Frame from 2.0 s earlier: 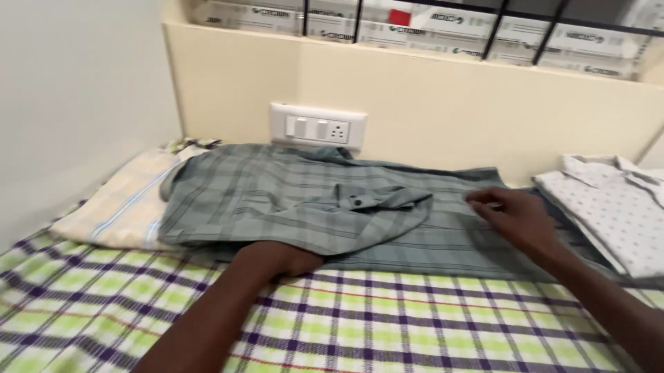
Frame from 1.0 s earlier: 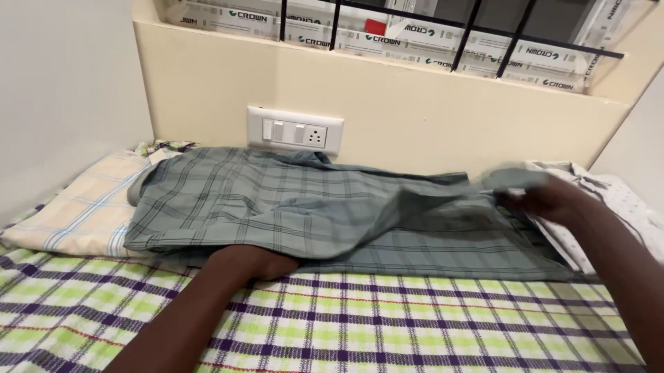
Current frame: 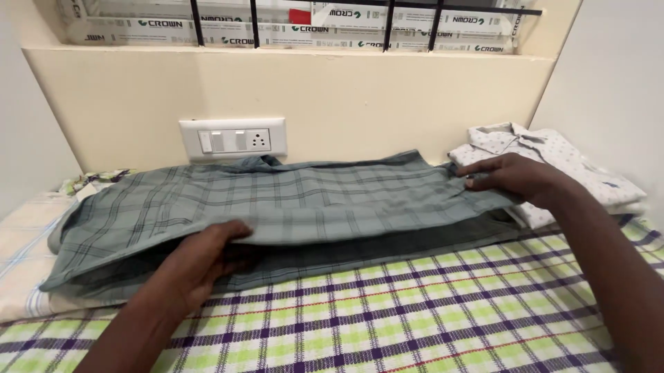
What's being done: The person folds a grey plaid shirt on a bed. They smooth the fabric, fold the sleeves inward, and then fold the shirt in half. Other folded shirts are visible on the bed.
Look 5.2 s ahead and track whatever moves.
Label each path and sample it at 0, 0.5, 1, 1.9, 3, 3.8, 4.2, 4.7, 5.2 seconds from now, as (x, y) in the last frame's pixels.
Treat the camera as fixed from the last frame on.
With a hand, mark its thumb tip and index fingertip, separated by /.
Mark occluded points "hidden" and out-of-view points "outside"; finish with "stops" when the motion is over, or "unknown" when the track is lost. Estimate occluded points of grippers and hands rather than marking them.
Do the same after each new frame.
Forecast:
grey plaid shirt: (290, 212) (276, 220) (279, 226) (277, 223) (309, 205) (296, 219) (286, 226) stops
left hand: (242, 223)/(250, 233) (201, 283)/(207, 311) (83, 301)/(94, 263) (76, 345)/(89, 287) (171, 233)/(158, 220) (285, 241)/(264, 214) (233, 243)/(213, 217) (157, 263)/(171, 231) (182, 253)/(179, 207)
right hand: (467, 186)/(458, 175) (458, 201)/(455, 193) (394, 210)/(389, 188) (355, 219)/(349, 200) (239, 205)/(247, 188) (406, 218)/(403, 197) (410, 216)/(410, 196) (416, 211)/(415, 194) (431, 203)/(429, 180)

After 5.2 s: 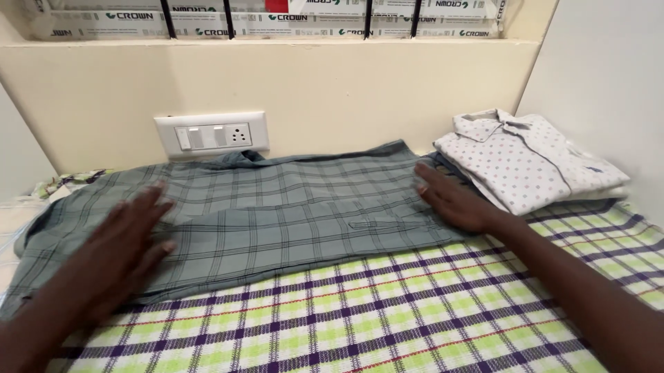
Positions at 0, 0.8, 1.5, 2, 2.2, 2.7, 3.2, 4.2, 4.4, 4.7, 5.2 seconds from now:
grey plaid shirt: (270, 218) (271, 214) (264, 213) (267, 205) (262, 186) (268, 234) (269, 234) (271, 243) (277, 246) stops
left hand: (168, 244)/(164, 197) (201, 289)/(202, 233) (147, 288)/(189, 245) (111, 277)/(124, 234) (50, 240)/(75, 200) (37, 346)/(77, 278) (41, 318)/(53, 286) unknown
right hand: (419, 191)/(419, 168) (413, 243)/(391, 203) (444, 222)/(403, 203) (448, 202)/(416, 175) (438, 178)/(419, 149) (476, 268)/(430, 224) (477, 251)/(443, 218) (527, 278)/(468, 245) (489, 241)/(456, 212) (329, 223)/(333, 211) (371, 206)/(373, 185)

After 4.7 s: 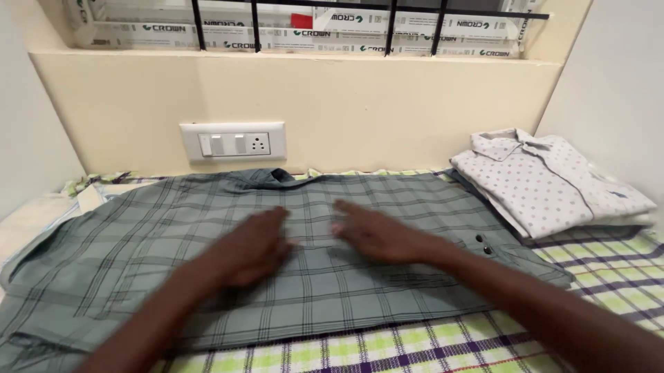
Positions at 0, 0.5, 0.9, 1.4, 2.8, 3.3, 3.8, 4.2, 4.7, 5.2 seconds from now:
grey plaid shirt: (296, 252) (296, 252) (296, 252) (295, 257) (286, 251) (276, 262) (264, 258) (288, 248) stops
left hand: (291, 244)/(280, 213) (265, 237)/(251, 215) (264, 239)/(247, 217) (274, 240)/(256, 216) (268, 241)/(259, 218) (269, 243)/(255, 218) (171, 217)/(172, 177) (180, 176)/(163, 146) (176, 181)/(155, 140) (166, 186)/(155, 168)
right hand: (340, 230)/(343, 219) (382, 215)/(384, 194) (383, 205)/(386, 188) (274, 151)/(286, 159) (292, 113)/(294, 118) (145, 248)/(95, 251) (371, 181)/(349, 168) (398, 143)/(406, 147) (400, 154)/(422, 168) (426, 176)/(442, 181)

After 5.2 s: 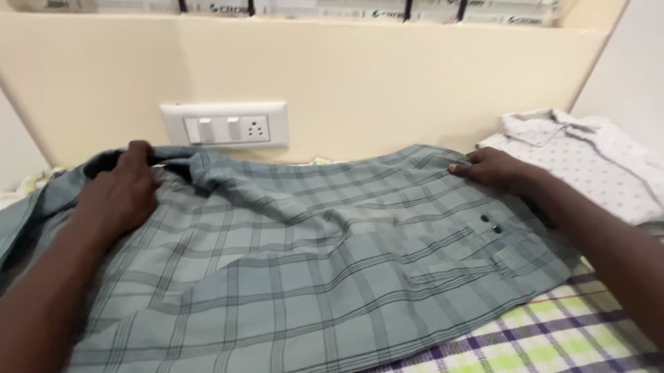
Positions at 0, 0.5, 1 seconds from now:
left hand: (154, 179)/(141, 159) (134, 196)/(110, 165) (161, 357)/(169, 308)
right hand: (451, 169)/(466, 175) (462, 174)/(471, 152) (535, 289)/(496, 247)

